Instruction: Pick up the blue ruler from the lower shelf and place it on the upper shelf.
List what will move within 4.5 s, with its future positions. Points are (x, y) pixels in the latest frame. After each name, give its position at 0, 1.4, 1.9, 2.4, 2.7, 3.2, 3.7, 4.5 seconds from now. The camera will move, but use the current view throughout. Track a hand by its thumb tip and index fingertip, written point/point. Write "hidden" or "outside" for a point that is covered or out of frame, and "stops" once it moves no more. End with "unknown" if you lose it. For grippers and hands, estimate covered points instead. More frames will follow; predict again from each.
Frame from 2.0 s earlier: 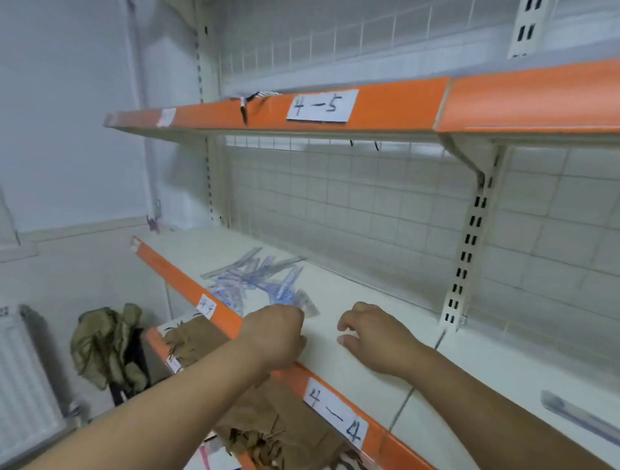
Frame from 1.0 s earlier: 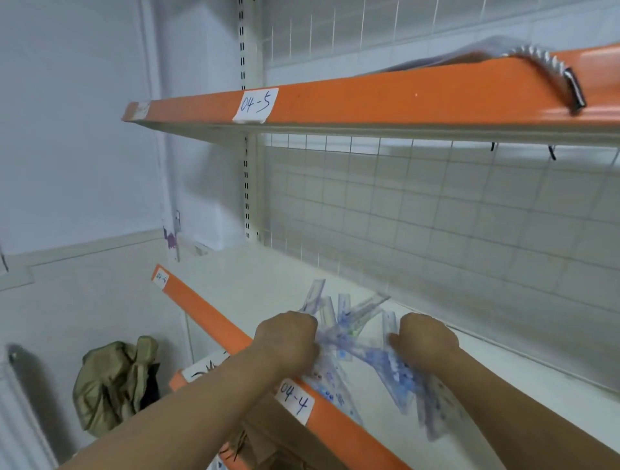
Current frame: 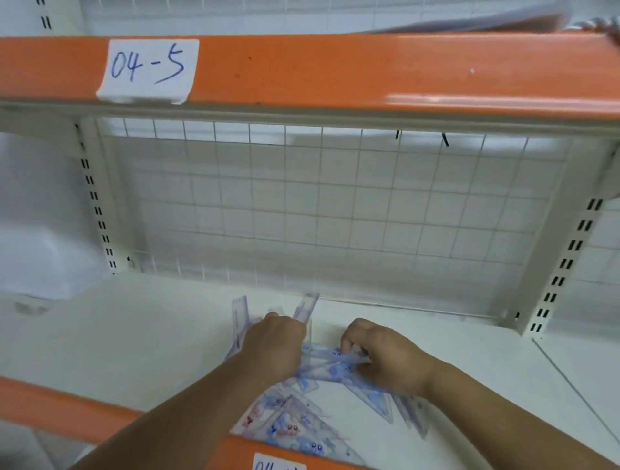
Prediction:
blue patterned ruler: (325, 355) hidden (328, 349) (358, 372) (429, 406) outside outside outside
right hand: (359, 364)/(342, 351) (305, 363)/(316, 341) (350, 349)/(342, 334) (400, 375)/(391, 354) (493, 415)/(477, 387) outside outside outside

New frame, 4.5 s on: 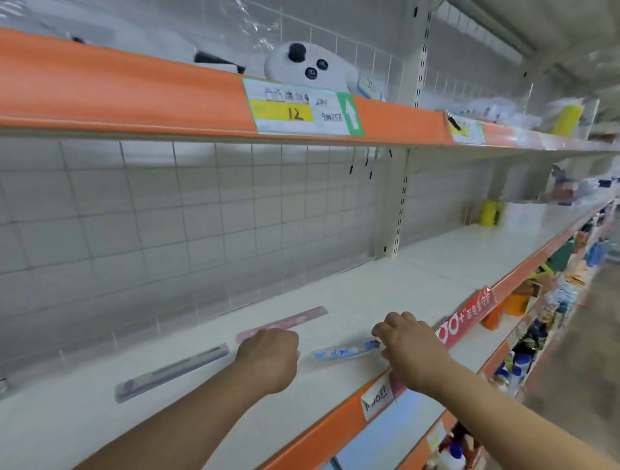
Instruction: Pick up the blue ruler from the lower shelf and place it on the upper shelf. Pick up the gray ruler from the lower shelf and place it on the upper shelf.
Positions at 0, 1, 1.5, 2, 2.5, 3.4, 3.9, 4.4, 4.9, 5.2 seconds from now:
blue patterned ruler: (349, 350) (350, 298) (349, 299) (366, 290) stops
left hand: (292, 345)/(290, 350) (328, 310)/(318, 315) (325, 312)/(316, 317) (260, 366)/(243, 369) unknown
right hand: (388, 344)/(372, 325) (372, 284)/(361, 282) (358, 285)/(349, 280) (288, 330)/(271, 324) outside unknown

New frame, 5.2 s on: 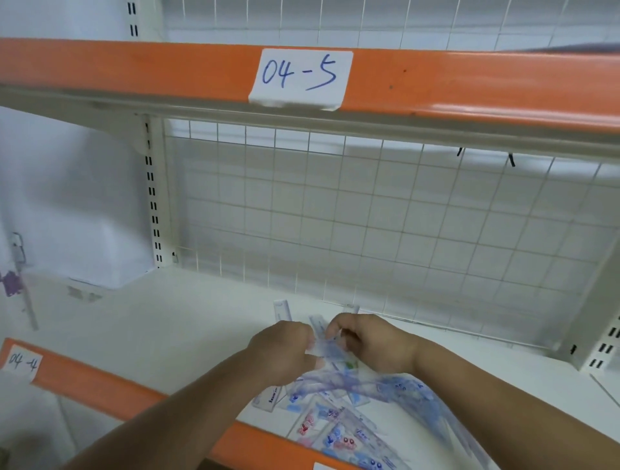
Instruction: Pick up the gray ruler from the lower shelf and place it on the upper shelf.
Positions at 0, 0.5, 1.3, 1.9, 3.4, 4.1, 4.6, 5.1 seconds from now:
translucent gray ruler: (329, 349) (342, 347) (350, 353) (339, 355) outside outside outside outside
left hand: (322, 358)/(312, 339) (313, 349)/(305, 334) (340, 366)/(325, 348) (301, 357)/(302, 350) outside outside outside outside
right hand: (346, 337)/(325, 339) (358, 363)/(348, 330) (342, 333)/(348, 347) (365, 398)/(364, 366) outside outside outside outside

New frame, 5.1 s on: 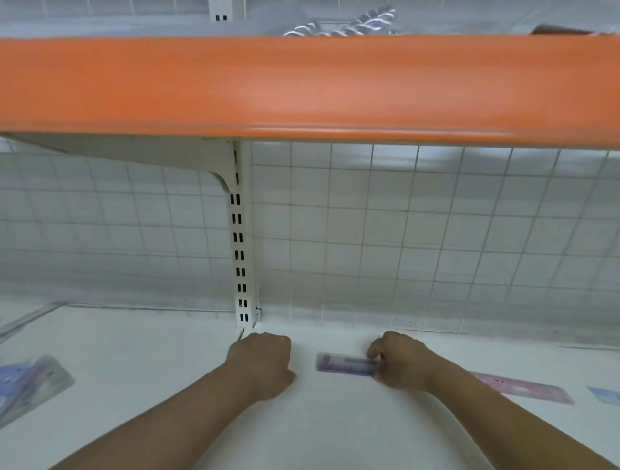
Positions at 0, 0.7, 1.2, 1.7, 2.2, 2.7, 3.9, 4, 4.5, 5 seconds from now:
translucent gray ruler: (351, 364) (361, 365) (368, 366) stops
left hand: (291, 364)/(281, 352) (268, 376)/(254, 368) (69, 446)/(48, 445) outside outside outside outside outside outside outside
right hand: (374, 365)/(364, 352) (313, 362)/(326, 365) (140, 422)/(168, 412) outside outside outside outside outside outside outside

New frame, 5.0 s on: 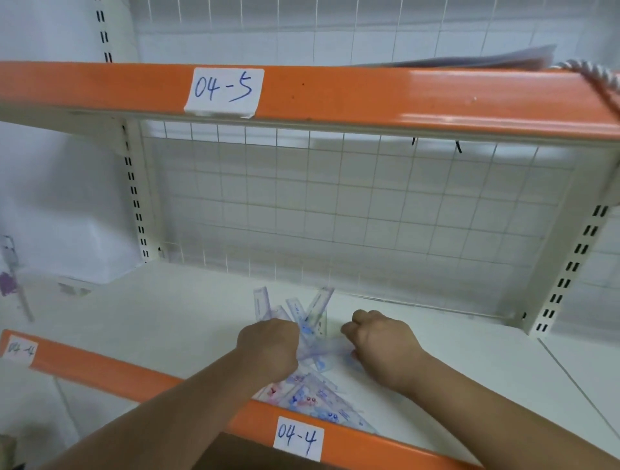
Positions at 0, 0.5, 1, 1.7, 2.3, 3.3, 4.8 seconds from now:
translucent gray ruler: (326, 347) (379, 361) (551, 415) outside outside outside hidden
left hand: (290, 349)/(288, 338) (335, 353)/(334, 353) (481, 392)/(479, 388) outside outside outside outside
right hand: (358, 341)/(350, 332) (421, 366)/(412, 356) outside/(601, 407) outside outside outside outside/(502, 450)

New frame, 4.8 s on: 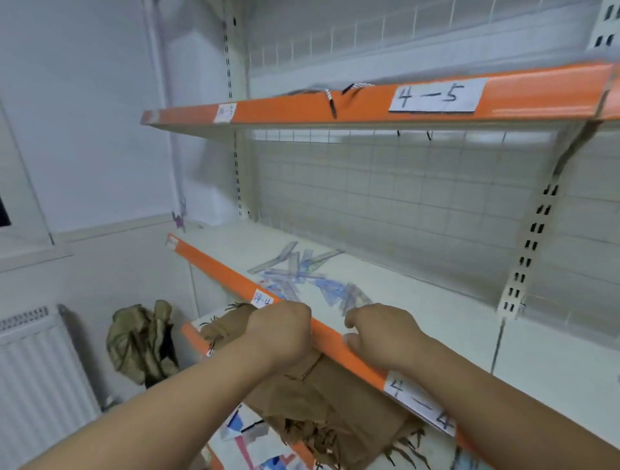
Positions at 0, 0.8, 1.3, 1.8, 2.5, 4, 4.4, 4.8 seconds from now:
translucent gray ruler: (295, 275) (295, 275) (289, 277) (304, 272) (296, 287) (301, 277) (333, 293) (389, 326)
left hand: (302, 321)/(296, 324) (252, 271)/(253, 272) (259, 261)/(259, 260) (279, 264)/(281, 262) (283, 265)/(297, 258) (274, 269)/(270, 263) (299, 278)/(297, 274) (348, 306)/(350, 301)
right hand: (342, 329)/(347, 320) (307, 270)/(309, 268) (302, 272)/(306, 272) (326, 259)/(318, 262) (286, 260)/(282, 261) (306, 272)/(310, 267) (339, 294)/(344, 289) (397, 327)/(407, 305)

